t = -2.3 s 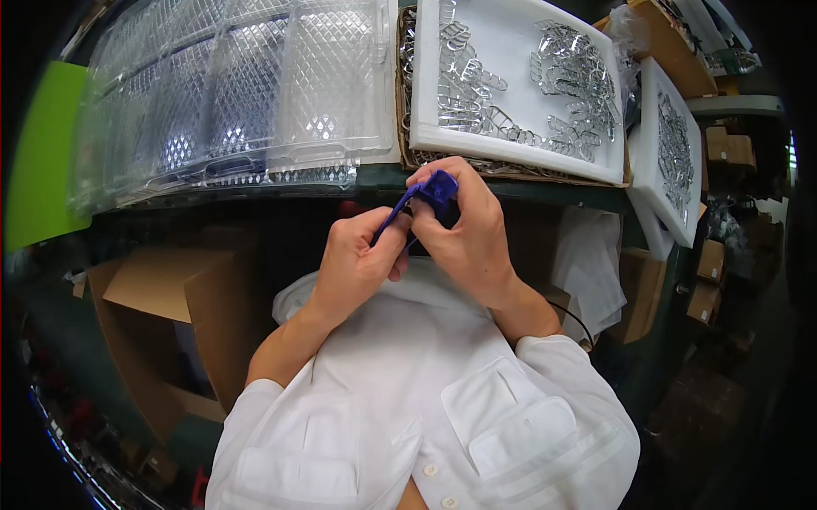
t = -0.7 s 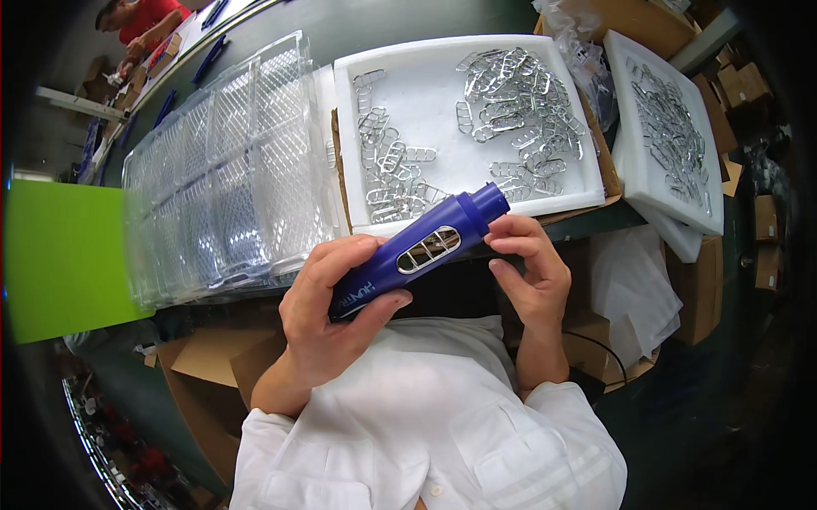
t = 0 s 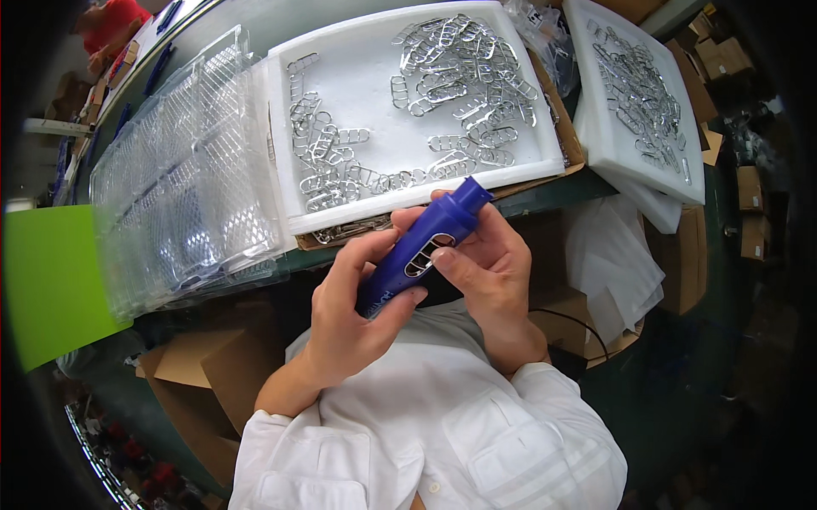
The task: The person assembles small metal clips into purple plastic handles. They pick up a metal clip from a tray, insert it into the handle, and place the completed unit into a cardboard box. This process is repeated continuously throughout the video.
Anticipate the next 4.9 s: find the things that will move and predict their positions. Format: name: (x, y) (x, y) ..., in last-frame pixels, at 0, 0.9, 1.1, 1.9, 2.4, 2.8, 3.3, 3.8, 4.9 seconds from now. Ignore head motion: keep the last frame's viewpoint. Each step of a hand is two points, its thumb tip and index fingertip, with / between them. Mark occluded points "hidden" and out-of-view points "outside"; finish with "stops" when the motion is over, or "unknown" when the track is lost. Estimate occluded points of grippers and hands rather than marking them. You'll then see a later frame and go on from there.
purple plastic handle: (421, 247) (433, 236) (436, 229) (464, 220) (452, 247) (443, 206) outside stops
chrome metal clip: (429, 254) (437, 283) (427, 293) (383, 327) (404, 315) (389, 226) hidden hidden hidden
left hand: (414, 291)/(387, 229) (424, 290)/(436, 250) (410, 306)/(424, 293) (362, 336)/(386, 342) (345, 351)/(414, 320) (339, 300)/(330, 239) (166, 24)/outside (191, 400)/(194, 395) (248, 380)/(240, 369)
right hand: (437, 253)/(435, 191) (432, 290)/(449, 223) (430, 307)/(446, 223) (373, 344)/(404, 255) (407, 326)/(421, 238) (405, 250)/(429, 166) (434, 194)/(436, 158) (394, 120)/(377, 101) (472, 79)/(467, 63)

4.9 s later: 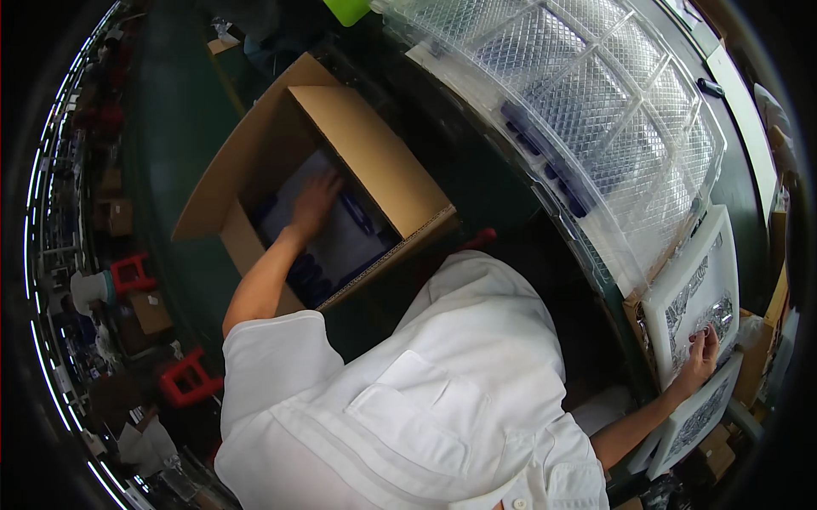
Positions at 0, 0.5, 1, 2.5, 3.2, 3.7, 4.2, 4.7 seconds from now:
purple plastic handle: hidden (239, 184) (579, 327) (578, 309) (577, 367) (577, 368) (702, 208) (704, 87)
chrome metal clip: (701, 335) (687, 348) (649, 383) hidden (622, 408) (626, 409) (750, 277) hidden
left hand: (331, 198)/(338, 182) (251, 182)/(257, 174) (607, 365)/(619, 356) (610, 341)/(610, 341) (584, 403)/(632, 393) (594, 402)/(629, 410) (731, 280)/(748, 263) (707, 85)/(723, 77)
right hand: (702, 335)/(708, 325) (694, 355)/(698, 349) (656, 382)/(668, 384) (623, 337)/(632, 333) (629, 408)/(643, 399) (633, 406)/(648, 403) (662, 385)/(676, 380) (689, 356)/(696, 353)

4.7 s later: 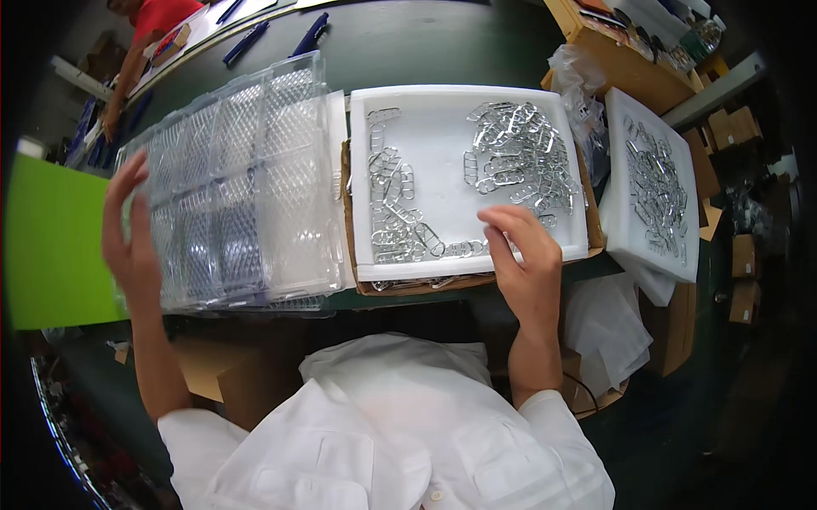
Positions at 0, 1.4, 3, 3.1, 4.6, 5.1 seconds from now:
purple plastic handle: hidden (249, 443) (260, 354) (308, 330) (375, 317) (393, 357)
chrome metal clip: hidden hidden (459, 275) (442, 298) (376, 325) (410, 354)
left hand: (135, 199)/(134, 166) (251, 453)/(255, 450) (247, 380)/(263, 351) (322, 352)/(322, 328) (375, 338)/(379, 320) (378, 381)/(358, 343)
right hand: (488, 225)/(487, 213) (524, 170)/(521, 159) (477, 269)/(477, 253) (459, 290)/(460, 273) (382, 309)/(385, 291) (417, 349)/(419, 326)

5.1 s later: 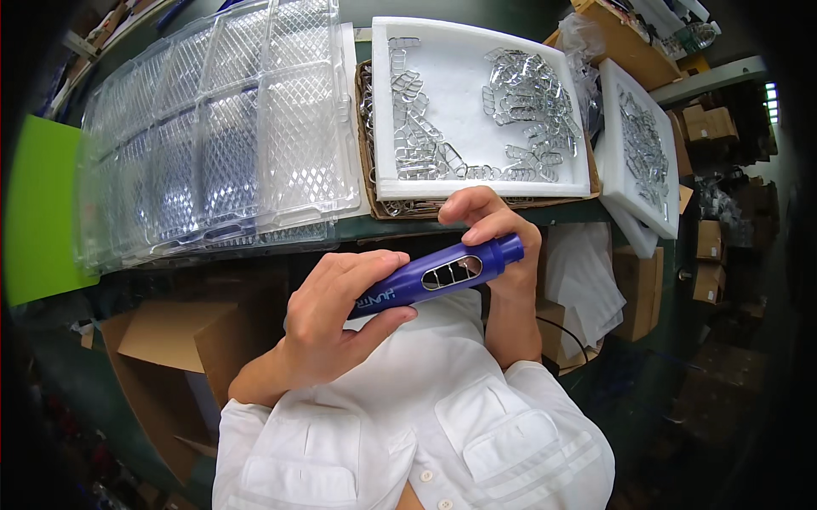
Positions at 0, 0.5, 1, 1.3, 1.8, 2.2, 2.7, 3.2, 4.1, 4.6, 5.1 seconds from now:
purple plastic handle: (434, 274) outside (184, 3) stops
purple plastic handle: hidden hidden hidden hidden hidden hidden hidden (146, 417) (399, 257) stops
chrome metal clip: (452, 272) outside hidden hidden hidden hidden hidden hidden hidden hidden hidden
chrome metal clip: hidden hidden hidden hidden hidden hidden hidden (475, 146) (398, 259) stops
open cardboard box: (185, 363) (185, 363) (185, 363) (185, 363) (207, 390) (187, 380) stops
left hand: (407, 311)/(399, 256) (345, 1)/outside (95, 123)/(99, 92) (152, 376)/(149, 368) (267, 462)/(258, 460) (236, 428)/(247, 428) (227, 432)/(239, 436) (145, 413)/(142, 397) (381, 292)/(396, 257) (383, 273)/(398, 245) (392, 268)/(405, 247)
right hand: (455, 268)/(462, 238) (508, 209)/(516, 190) (488, 140)/(482, 126) (445, 92)/(436, 87) (474, 87)/(471, 79) (482, 96)/(479, 84) (501, 117)/(500, 104) (487, 139)/(485, 128) (418, 244)/(424, 239) (407, 237)/(413, 197) (403, 244)/(415, 220)

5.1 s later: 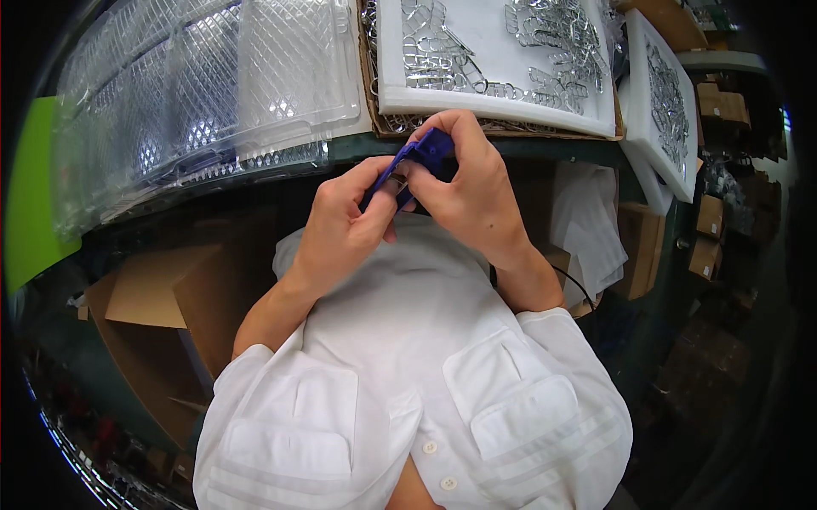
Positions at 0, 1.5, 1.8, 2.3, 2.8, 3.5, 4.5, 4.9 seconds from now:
purple plastic handle: hidden hidden hidden hidden hidden (207, 379) (427, 164) (415, 159)
open cardboard box: (168, 331) (168, 331) (168, 331) (196, 341) (180, 336) stops
right hand: (410, 164)/(425, 136) (519, 114)/(532, 85) (486, 36)/(481, 17) (496, 11)/outside (536, 17)/(526, 3) (517, 24)/(514, 10) (450, 138)/(462, 134) (437, 132)/(452, 113)

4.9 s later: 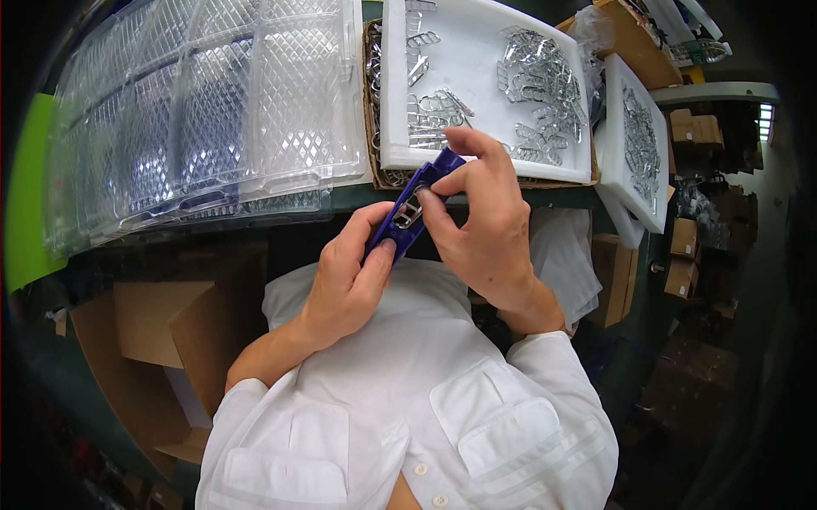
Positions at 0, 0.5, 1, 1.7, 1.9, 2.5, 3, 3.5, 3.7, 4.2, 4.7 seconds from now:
purple plastic handle: (408, 210) (414, 208) (418, 212) (407, 208) (411, 187) outside outside hidden hidden hidden hidden
purple plastic handle: hidden hidden hidden hidden hidden hidden hidden (214, 413) (214, 413) (217, 420) (165, 339)
chrome metal clip: (410, 210) (416, 213) (419, 218) (432, 198) (446, 169) hidden hidden hidden hidden hidden hidden
open cardboard box: (163, 363) (163, 363) (163, 363) (163, 363) (163, 363) (163, 363) (163, 363) (182, 378) stops
left hand: (385, 246)/(398, 212) (411, 225)/(420, 220) (407, 239)/(420, 213) (404, 249)/(398, 182) (419, 226)/(408, 161) outside (58, 312)/(47, 289) (223, 445)/(218, 445) (228, 430)/(232, 434) (222, 410)/(228, 410) (215, 343)/(209, 301)
right hand: (435, 190)/(450, 175) (424, 204)/(442, 169) (431, 196)/(446, 166) (480, 207)/(493, 171) (492, 200)/(506, 167) (505, 172)/(516, 146) (440, 40)/(444, 25) (494, 33)/(488, 23) (499, 53)/(487, 33) (540, 90)/(537, 72) (468, 205)/(461, 172)

